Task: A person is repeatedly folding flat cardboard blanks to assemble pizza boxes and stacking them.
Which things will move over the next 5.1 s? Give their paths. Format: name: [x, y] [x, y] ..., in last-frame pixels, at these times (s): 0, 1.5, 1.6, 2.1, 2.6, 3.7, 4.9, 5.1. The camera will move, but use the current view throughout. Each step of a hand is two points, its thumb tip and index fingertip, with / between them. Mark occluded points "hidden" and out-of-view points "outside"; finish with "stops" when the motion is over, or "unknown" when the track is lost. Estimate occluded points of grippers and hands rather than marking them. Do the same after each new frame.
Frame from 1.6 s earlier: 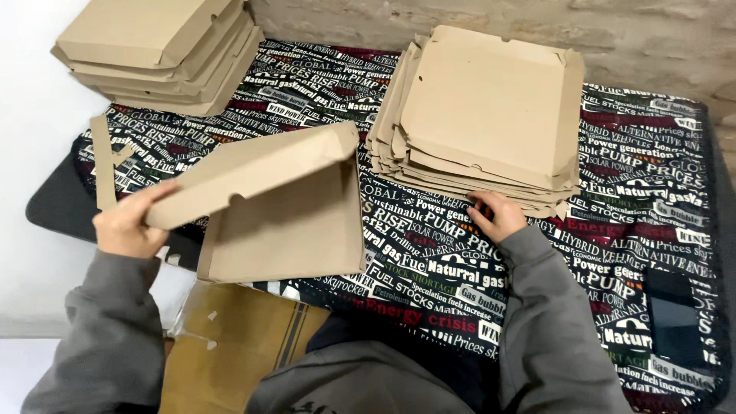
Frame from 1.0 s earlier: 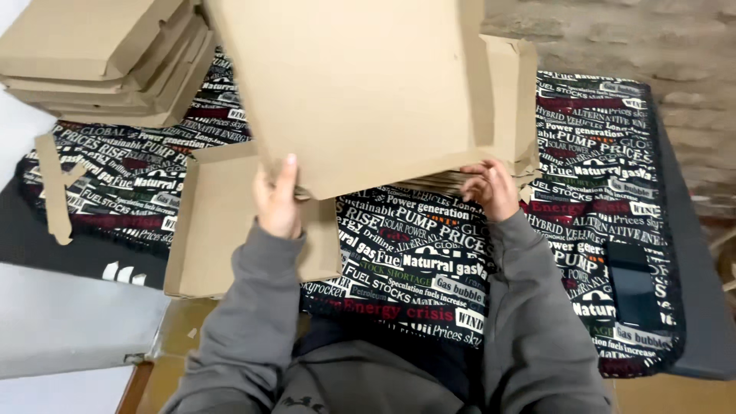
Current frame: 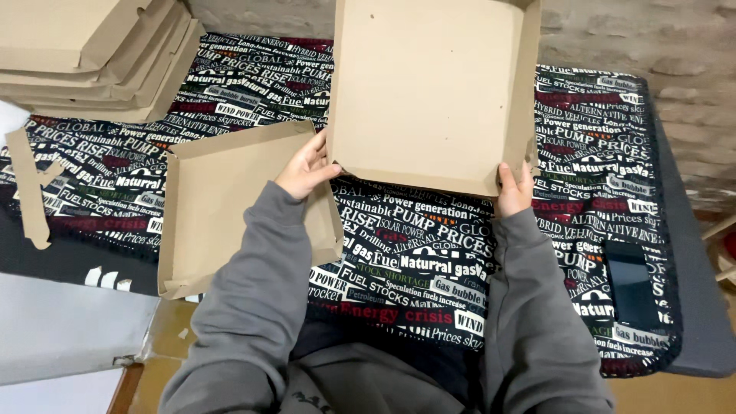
brown cardboard pizza box lid: [434, 86] [374, 280] [371, 280] [369, 280] [443, 92] [469, 67] stops
brown cardboard pizza box tray: [232, 205] [232, 205] [232, 205] [232, 205] [232, 205] [288, 102] [417, 108] [407, 108]
left hand: [342, 169]/[333, 120] [315, 146]/[318, 130] [320, 150]/[326, 136] [313, 144]/[324, 141] [223, 155]/[202, 138] [208, 153]/[211, 141] [330, 174]/[332, 128] [315, 159]/[315, 125]
right hand: [502, 159]/[515, 144] [474, 207]/[472, 193] [479, 215]/[471, 200] [477, 214]/[468, 204] [525, 149]/[534, 136] [450, 187]/[444, 160] [508, 168]/[511, 147] [494, 180]/[499, 152]

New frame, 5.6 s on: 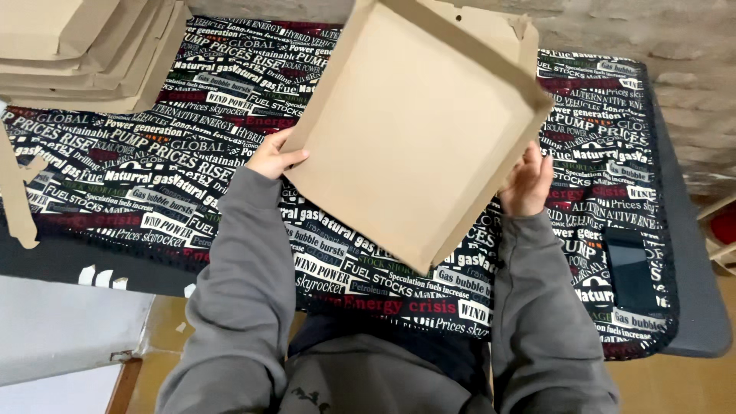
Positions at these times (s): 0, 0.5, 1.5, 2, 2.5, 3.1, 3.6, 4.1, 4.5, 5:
brown cardboard pizza box tray: [414, 129] [398, 165] [395, 176] [414, 93] [450, 75] stops
brown cardboard pizza box lid: [46, 23] [46, 23] [46, 23] [46, 23] [46, 23] [46, 23] [46, 23] outside hidden [236, 203]
left hand: [316, 155]/[315, 127] [309, 167]/[313, 139] [306, 168]/[311, 140] [315, 130]/[304, 99] [372, 89]/[361, 66] [308, 90]/[299, 63] [76, 45]/[64, 20] outside [39, 81]/[42, 71] [195, 272]/[192, 243]
right hand: [548, 157]/[521, 134] [526, 159]/[520, 160] [522, 175]/[524, 166] [502, 162]/[501, 151] [513, 163]/[515, 141] [482, 161]/[490, 145] [456, 176]/[455, 161] stops

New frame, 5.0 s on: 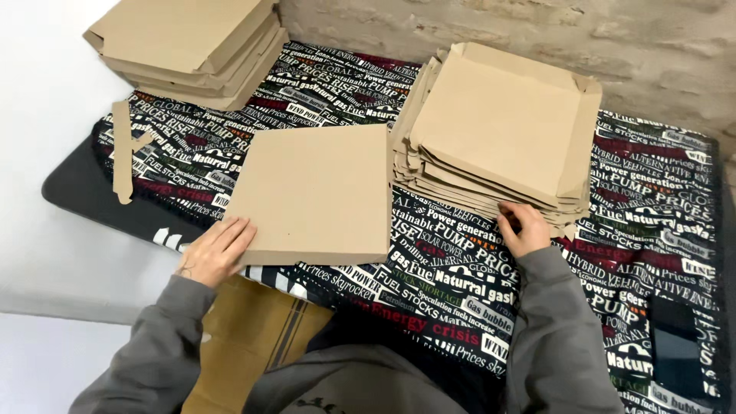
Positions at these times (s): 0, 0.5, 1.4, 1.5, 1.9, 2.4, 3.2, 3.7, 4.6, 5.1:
brown cardboard pizza box lid: [313, 193] [295, 157] [526, 129] [522, 128] [513, 132] [506, 132] [501, 179] [470, 196] [489, 149] [449, 204]
left hand: [251, 253]/[254, 227] [192, 170]/[193, 160] [420, 149]/[407, 140] [411, 158]/[403, 142] [408, 186]/[411, 148] [401, 166]/[402, 151] [392, 170]/[394, 156] [382, 167]/[389, 154] [364, 137]/[386, 146] [360, 145]/[362, 141]
right hand: [498, 216]/[500, 202] [497, 218]/[500, 203] [561, 207]/[570, 196] [567, 205]/[573, 194] [578, 206]/[576, 200] [590, 207]/[580, 200] [642, 201]/[610, 180] [592, 223]/[581, 219] [546, 212]/[553, 199] [530, 229]/[528, 221]

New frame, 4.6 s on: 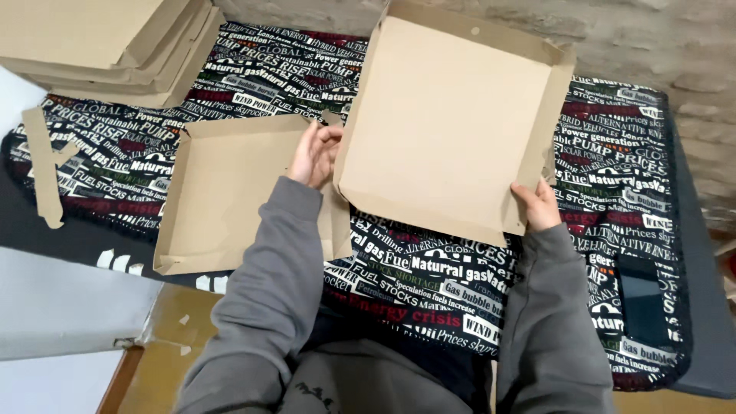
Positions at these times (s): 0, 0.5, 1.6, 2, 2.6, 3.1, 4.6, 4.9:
brown cardboard pizza box lid: [451, 124] [418, 188] [434, 206] [425, 202] [466, 114] [483, 104] hidden hidden
brown cardboard pizza box tray: [239, 193] [239, 193] [239, 193] [239, 193] [239, 193] [239, 193] [423, 97] [474, 101]
left hand: [319, 124]/[344, 131] [316, 132]/[317, 128] [331, 160]/[322, 164] [284, 121]/[319, 147] [373, 140]/[376, 129] [369, 159]/[358, 128] [277, 116]/[280, 94] [351, 140]/[357, 117]
right hand: [512, 183]/[518, 169] [498, 202]/[496, 194] [511, 206]/[508, 186] [518, 202]/[516, 181] [573, 170]/[571, 150] [516, 187]/[528, 172] [528, 186]/[513, 169] [515, 173]/[524, 161]

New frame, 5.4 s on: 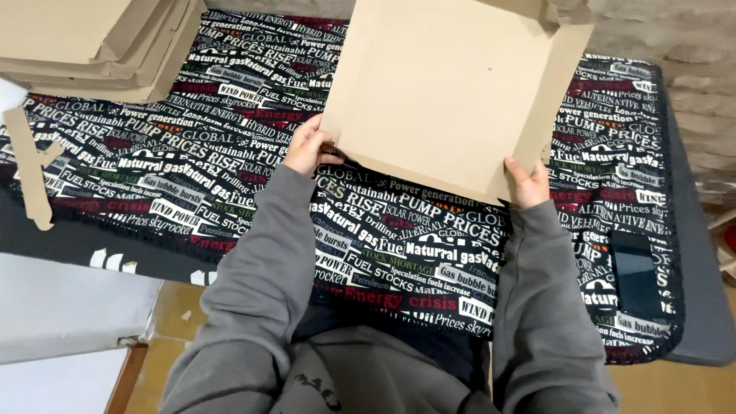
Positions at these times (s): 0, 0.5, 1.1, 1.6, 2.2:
left hand: [333, 135]/[337, 113] [342, 125]/[348, 119] [340, 108]/[338, 101] [252, 96]/[245, 88] [122, 47]/[83, 18]
right hand: [505, 153]/[512, 148] [523, 150]/[546, 137] [518, 140]/[531, 125] [492, 164]/[493, 148] [482, 170]/[491, 139]

